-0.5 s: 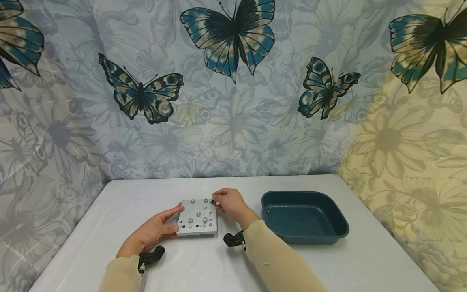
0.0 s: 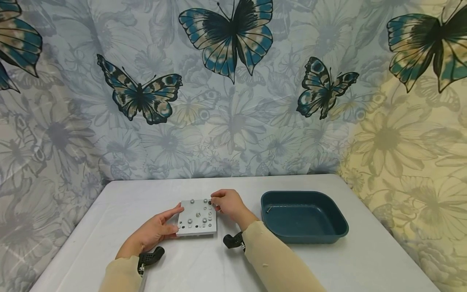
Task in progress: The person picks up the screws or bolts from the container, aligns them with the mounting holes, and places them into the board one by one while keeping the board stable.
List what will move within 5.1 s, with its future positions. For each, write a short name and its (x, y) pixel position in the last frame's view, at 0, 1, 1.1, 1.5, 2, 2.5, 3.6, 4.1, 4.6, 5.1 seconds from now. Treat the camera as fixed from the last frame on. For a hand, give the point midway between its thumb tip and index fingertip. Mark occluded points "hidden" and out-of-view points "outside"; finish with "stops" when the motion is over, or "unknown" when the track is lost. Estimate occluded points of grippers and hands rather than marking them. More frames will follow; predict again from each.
silver bolt: (269, 208) (269, 208) (269, 208) (269, 208) hidden hidden hidden (277, 193) (241, 192) (206, 211)
right hand: (217, 199) (281, 189) (279, 196) (277, 209) (274, 215) (274, 219) (280, 202) (284, 188) (247, 189) (211, 207)

